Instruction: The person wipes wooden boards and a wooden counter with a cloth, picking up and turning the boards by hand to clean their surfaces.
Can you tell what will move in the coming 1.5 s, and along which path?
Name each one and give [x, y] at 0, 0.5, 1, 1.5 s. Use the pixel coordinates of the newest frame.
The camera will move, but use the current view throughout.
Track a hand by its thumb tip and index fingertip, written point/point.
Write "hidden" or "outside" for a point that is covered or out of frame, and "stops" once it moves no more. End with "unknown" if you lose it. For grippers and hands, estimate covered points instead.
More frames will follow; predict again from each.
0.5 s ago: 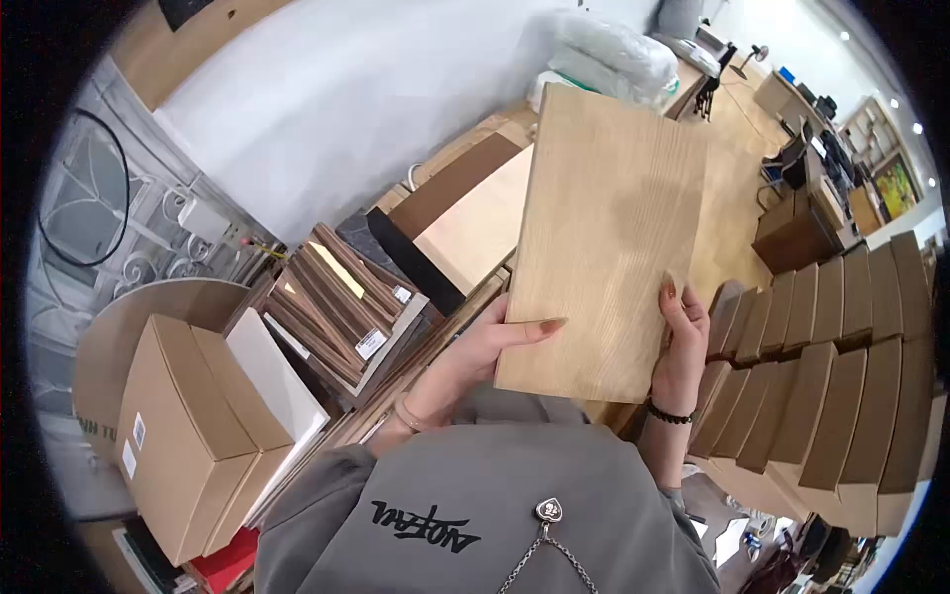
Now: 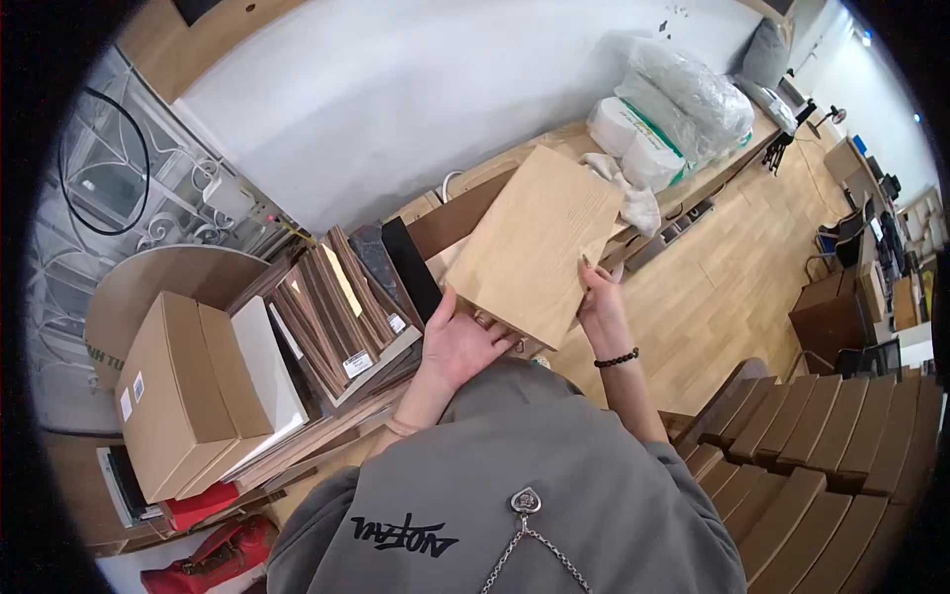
white cloth: [629, 196] [629, 196] [639, 186] [479, 237]
left hand: [473, 291]/[497, 279] [499, 287]/[477, 279] [479, 273]/[465, 277] [464, 284]/[462, 278]
right hand: [586, 264]/[578, 256] [603, 232]/[609, 220] [649, 181]/[652, 173] [529, 246]/[502, 225]

